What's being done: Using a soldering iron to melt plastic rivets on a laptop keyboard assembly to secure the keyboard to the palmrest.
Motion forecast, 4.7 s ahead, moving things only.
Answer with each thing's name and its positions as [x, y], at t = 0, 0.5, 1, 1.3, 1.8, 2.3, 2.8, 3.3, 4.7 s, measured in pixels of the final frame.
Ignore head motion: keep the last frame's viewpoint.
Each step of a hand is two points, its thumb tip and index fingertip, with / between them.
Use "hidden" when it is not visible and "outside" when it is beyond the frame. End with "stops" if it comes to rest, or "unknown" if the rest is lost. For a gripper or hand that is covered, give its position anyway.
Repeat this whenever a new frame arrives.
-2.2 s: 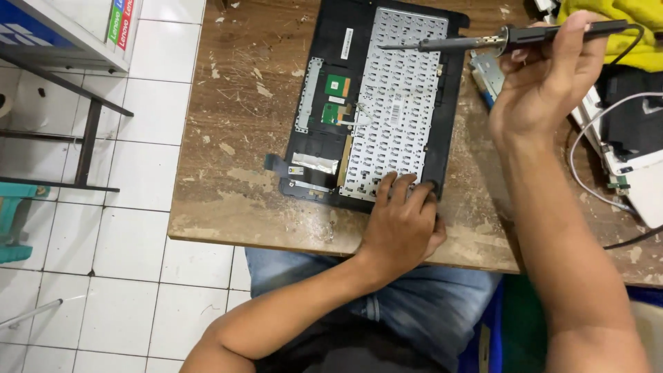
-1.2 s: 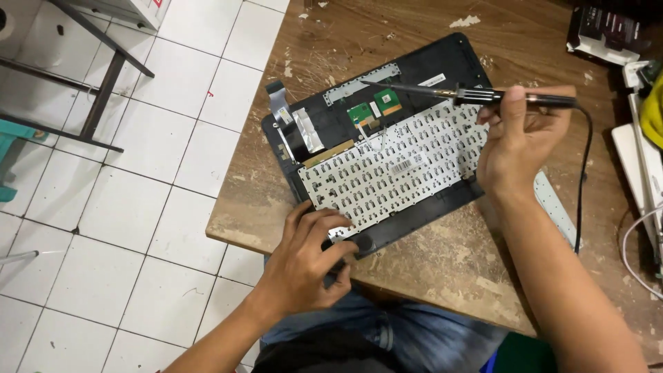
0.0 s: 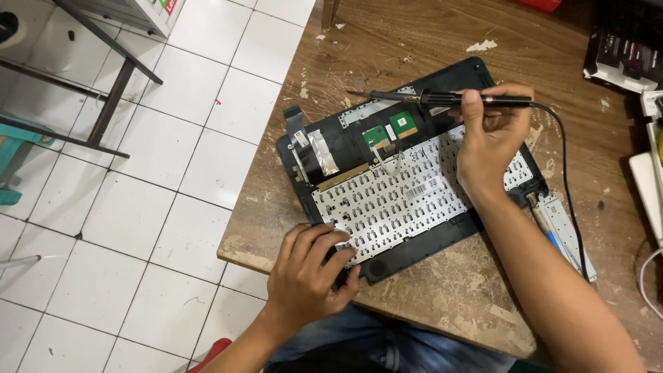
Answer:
black soldering iron: [437, 99] [493, 124] [497, 223] [481, 227] [470, 223] [466, 222] [465, 222] [469, 221] [472, 231]
laptop palmrest with keyboard: [408, 171] [401, 175] [417, 184] [421, 185] [420, 184] [421, 185] [423, 186] [421, 184] [418, 181]
left hand: [359, 266]/[351, 252] [357, 264]/[350, 256] [366, 297]/[363, 269] [379, 315]/[369, 262] [381, 306]/[368, 260] [378, 299]/[368, 260] [378, 315]/[369, 260] [375, 297]/[369, 260] [362, 281]/[370, 260]
right hand: [473, 89]/[488, 93] [557, 119]/[570, 118] [548, 204]/[556, 204] [523, 207]/[531, 204] [509, 202]/[517, 200] [504, 203]/[512, 198] [502, 201]/[511, 197] [508, 200]/[516, 196] [511, 218]/[521, 210]

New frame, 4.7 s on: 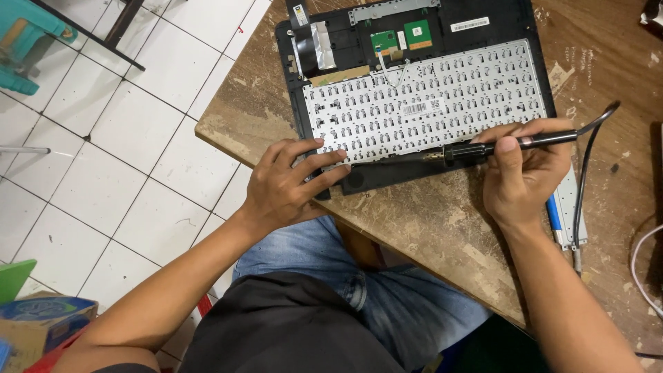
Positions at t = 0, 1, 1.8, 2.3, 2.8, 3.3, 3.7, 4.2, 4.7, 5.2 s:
black soldering iron: [460, 151] [460, 157] [461, 157] [464, 157] [461, 155] [460, 155] [459, 156] [460, 158] [471, 154] [484, 148]
right hand: [506, 136]/[519, 134] [490, 159]/[524, 149] [493, 165]/[530, 149] [500, 163]/[535, 149] [497, 162]/[532, 148] [492, 160]/[528, 147] [493, 164]/[527, 150] [495, 168]/[529, 155] [507, 161]/[544, 148] [524, 154]/[563, 145]

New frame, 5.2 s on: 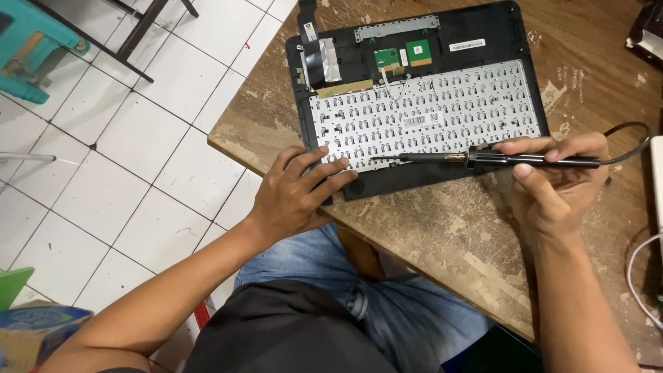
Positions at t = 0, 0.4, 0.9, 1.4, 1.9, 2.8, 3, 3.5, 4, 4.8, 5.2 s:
black soldering iron: [483, 159] [479, 159] [460, 162] [476, 157] [553, 136] [562, 155] [592, 160] [635, 30] outside outside outside
laptop palmrest with keyboard: [416, 100] [416, 102] [414, 101] [414, 100] [411, 105] [399, 98] [393, 95] [372, 110] [374, 119] [409, 105] [409, 105]
perforated metal bracket plate: [572, 224] [572, 224] [572, 224] [572, 224] [572, 224] [572, 224] [572, 224] [572, 224] [572, 224] outside outside
left hand: [332, 206]/[353, 172] [334, 199]/[345, 170] [348, 203]/[343, 172] [351, 210]/[346, 172] [353, 221]/[352, 189] [343, 195]/[319, 144] [339, 191]/[320, 147] [353, 220]/[338, 184] [327, 208]/[325, 158] [563, 78]/[570, 53] [593, 62]/[575, 57]
right hand: [521, 164]/[556, 156] [515, 163]/[548, 155] [490, 164]/[520, 154] [513, 159]/[544, 148] [604, 133]/[622, 131] [628, 158]/[644, 159] outside outside outside outside outside

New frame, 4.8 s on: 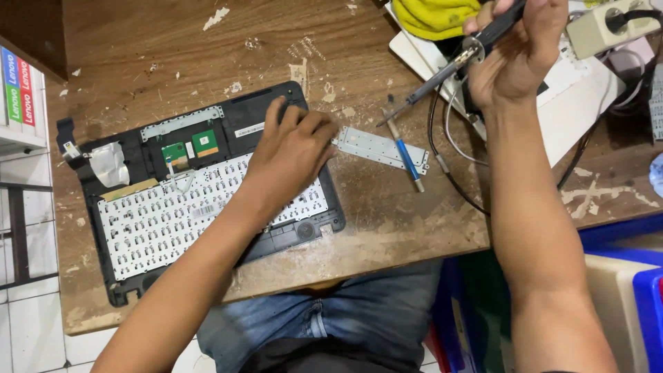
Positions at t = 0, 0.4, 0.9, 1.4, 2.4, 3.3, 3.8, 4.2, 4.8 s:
black soldering iron: [472, 50] [506, 47] [479, 53] [457, 61] [420, 80] [390, 106] [358, 129] [351, 132] [351, 132]
perforated metal bracket plate: [380, 149] [367, 132] [287, 166] [289, 175] [309, 180] [307, 181] [301, 181] stops
left hand: [335, 150]/[337, 126] [332, 143]/[319, 139] [288, 197]/[280, 197] [308, 225]/[293, 236] [323, 231]/[325, 167] [322, 227]/[320, 163] [319, 232]/[313, 157] [317, 224]/[309, 158] [317, 219]/[295, 148]
right hand: outside [573, 1]/[537, 5] [530, 8]/[502, 10] [509, 12]/[492, 7] [460, 26]/[458, 22] [375, 68]/[377, 67] [333, 100]/[359, 93] [334, 86]/[350, 78] [312, 155]/[293, 124]

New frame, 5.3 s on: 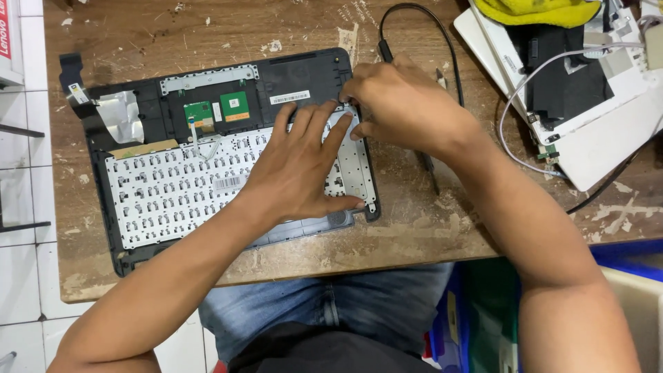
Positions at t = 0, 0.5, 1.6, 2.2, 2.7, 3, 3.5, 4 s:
perforated metal bracket plate: [355, 161] [354, 160] [353, 159] [350, 161] [351, 168] [349, 173] [348, 158] [314, 150]
left hand: [363, 207]/[348, 115] [360, 200]/[344, 108] [358, 200]/[341, 114] [356, 203]/[341, 123] [351, 206]/[340, 119] [347, 212]/[335, 122] [345, 217]/[313, 126] [315, 116]/[284, 151]
right hand: [366, 125]/[346, 102] [360, 136]/[353, 101] [361, 164]/[346, 108] [363, 182]/[345, 111] [371, 188]/[343, 111] [372, 189]/[348, 119] [356, 184]/[342, 104] [393, 60]/[406, 50]

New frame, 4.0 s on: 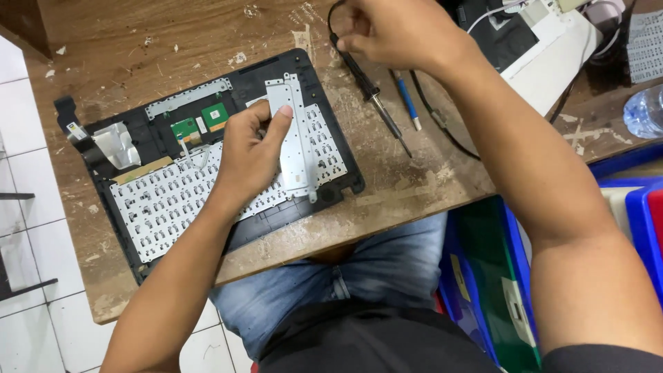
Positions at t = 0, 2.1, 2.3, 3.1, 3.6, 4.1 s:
black soldering iron: [371, 93] hidden [430, 23] [423, 46] [427, 45] [419, 52]
perforated metal bracket plate: [293, 138] [290, 120] [290, 117] stops
left hand: [288, 109]/[268, 144] [344, 169]/[335, 132] [345, 167]/[338, 140] [327, 169]/[338, 143] [326, 170]/[339, 143] [331, 183]/[325, 158]

